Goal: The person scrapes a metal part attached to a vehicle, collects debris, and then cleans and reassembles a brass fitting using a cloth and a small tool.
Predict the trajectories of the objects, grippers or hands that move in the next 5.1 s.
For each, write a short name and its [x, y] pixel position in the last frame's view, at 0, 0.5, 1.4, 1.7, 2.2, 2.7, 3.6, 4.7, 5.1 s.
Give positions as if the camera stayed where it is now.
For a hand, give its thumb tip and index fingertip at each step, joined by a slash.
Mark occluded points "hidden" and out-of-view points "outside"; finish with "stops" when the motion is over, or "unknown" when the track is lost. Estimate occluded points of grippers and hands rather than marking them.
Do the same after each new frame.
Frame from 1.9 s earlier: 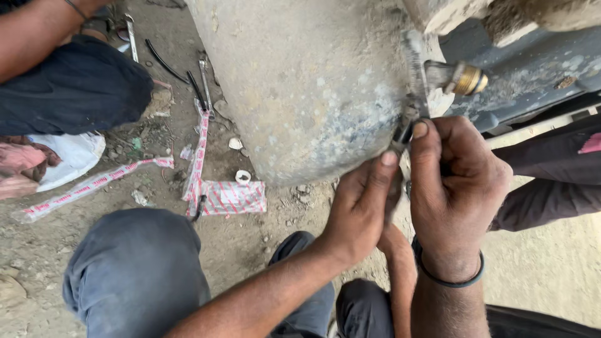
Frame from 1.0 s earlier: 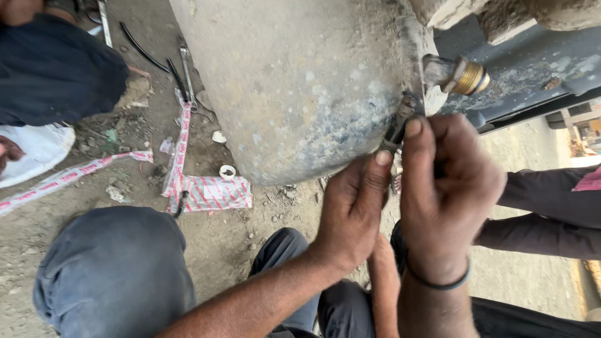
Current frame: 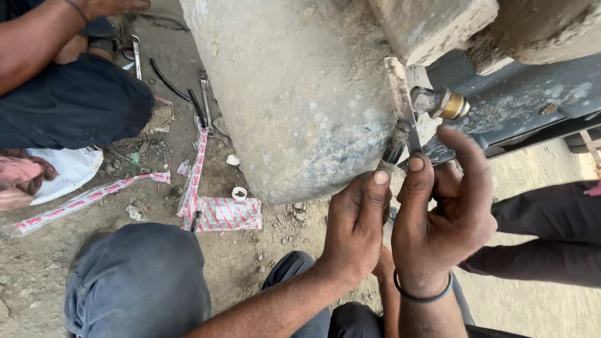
thin metal hacksaw blade: [403, 108] [402, 110] [403, 112] [370, 115] [469, 170] [464, 224] [422, 306] [390, 270] [391, 321]
brass elbow fitting with black hose stub: [403, 127] [401, 126] [397, 126] [408, 126] [393, 151] [387, 248] outside [367, 324] hidden
left hand: [376, 178]/[386, 206] [375, 175]/[391, 204] [376, 175]/[394, 195] [376, 177]/[384, 202] [363, 192]/[355, 217] [344, 257]/[316, 277] [420, 196]/[436, 233] [387, 243]/[379, 241] [485, 200]/[502, 221]
right hand: [421, 160]/[449, 140] [408, 172]/[426, 152] [401, 160]/[419, 137] [395, 159]/[400, 135] [457, 217]/[454, 183] [440, 236]/[431, 227] [411, 320]/[408, 311] [386, 289]/[381, 281] outside/[383, 331]

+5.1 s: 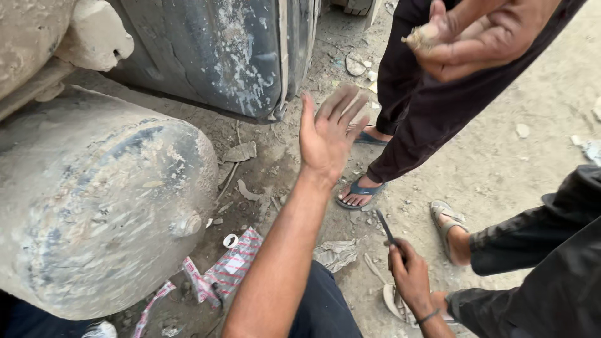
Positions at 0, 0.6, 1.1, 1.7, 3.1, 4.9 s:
thin metal hacksaw blade: [386, 229] [394, 268] [393, 275] [384, 268] [289, 270] outside
small pile of tan flakes: hidden hidden [347, 133] [324, 147] outside outside
left hand: [301, 94]/[349, 84] [310, 93]/[365, 71] [313, 95]/[360, 76] [283, 105]/[330, 85] outside outside
right hand: [392, 246]/[387, 243] [398, 277]/[395, 273] [395, 282]/[389, 277] [386, 274]/[379, 272] [293, 281]/[287, 280] outside

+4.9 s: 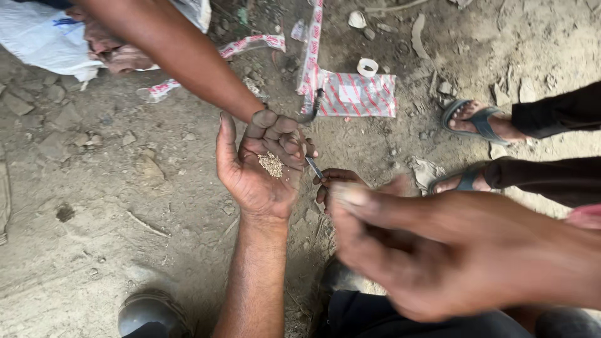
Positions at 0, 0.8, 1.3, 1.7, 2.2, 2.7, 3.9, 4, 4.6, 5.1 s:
brass elbow fitting with black hose stub: hidden [332, 258] [344, 198] [357, 137] [338, 108] [335, 101] [323, 94] stops
small pile of tan flakes: [270, 164] [265, 152] [254, 158] [240, 161] [217, 158] [207, 56] [154, 22] [157, 23] [165, 16] [166, 18]
left hand: [222, 127]/[267, 120] [217, 110]/[273, 106] [206, 113]/[257, 110] [192, 124]/[239, 119] [164, 119]/[215, 110] outside outside outside outside outside
right hand: [328, 180]/[324, 179] [306, 185]/[301, 178] [317, 159]/[307, 158] [322, 92]/[333, 95] [313, 65]/[327, 64] [330, 118]/[328, 110] [324, 210]/[318, 190] [332, 210]/[322, 191] [349, 185]/[335, 173] [348, 178]/[331, 168]

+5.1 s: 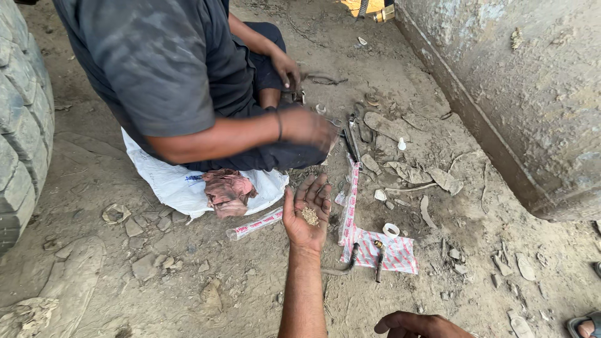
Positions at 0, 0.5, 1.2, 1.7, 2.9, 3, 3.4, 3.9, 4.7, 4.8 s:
small pile of tan flakes: [310, 216] [312, 211] hidden hidden [331, 225] [350, 236] [385, 264] [390, 270] [408, 286] [408, 286]
left hand: [278, 165]/[314, 150] [276, 160]/[319, 144] [290, 150]/[335, 131] [267, 155]/[313, 141] [284, 173]/[349, 156] [299, 188]/[366, 165] [330, 213]/[408, 197] [335, 215]/[416, 201] [366, 222]/[448, 219] [367, 221]/[448, 218]
right hand: outside/[380, 325] outside/[379, 331] outside/[380, 332] outside/[382, 331] [409, 296]/[400, 284] [413, 281]/[407, 266] [399, 284]/[396, 250] [411, 280]/[412, 268] [415, 283]/[414, 265] [417, 282]/[415, 266]

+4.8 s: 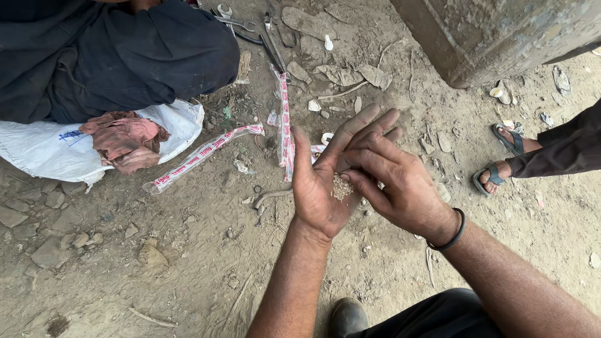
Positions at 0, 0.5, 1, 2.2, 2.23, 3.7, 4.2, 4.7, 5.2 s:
small pile of tan flakes: [341, 188] [331, 179] [332, 181] [330, 186] [330, 185] [320, 180] [329, 184] [323, 181] [321, 189]
left hand: [288, 131]/[372, 107] [312, 142]/[357, 103] [285, 128]/[361, 107] [291, 126]/[370, 117] [293, 126]/[372, 118] [288, 124]/[352, 108] [308, 129]/[372, 121] [315, 134]/[352, 108] [294, 130]/[348, 103]
right hand: [351, 181]/[348, 166] [341, 206]/[336, 169] [353, 186]/[349, 166] [344, 198]/[344, 176] [345, 198]/[345, 176] [354, 196]/[352, 179] [353, 194]/[351, 177] [357, 187]/[336, 168] [354, 197]/[322, 173]

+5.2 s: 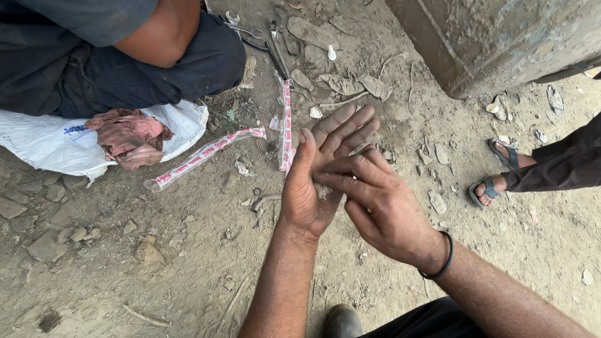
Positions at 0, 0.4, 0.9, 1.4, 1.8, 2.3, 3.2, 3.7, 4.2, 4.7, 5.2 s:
left hand: [299, 131]/[352, 108] [285, 130]/[345, 104] [278, 130]/[356, 108] [288, 130]/[364, 113] [262, 126]/[339, 103] [277, 129]/[364, 110] [270, 130]/[357, 107] [276, 129]/[359, 102] [278, 129]/[360, 101] [286, 126]/[359, 107] [286, 134]/[334, 106]
right hand: [353, 199]/[324, 174] [332, 210]/[326, 177] [336, 203]/[333, 183] [340, 194]/[338, 180] [352, 206]/[346, 196] [343, 196]/[340, 181] [345, 195]/[340, 176] [357, 198]/[337, 179] [338, 204]/[334, 185] [353, 200]/[348, 190] [326, 210]/[322, 176]

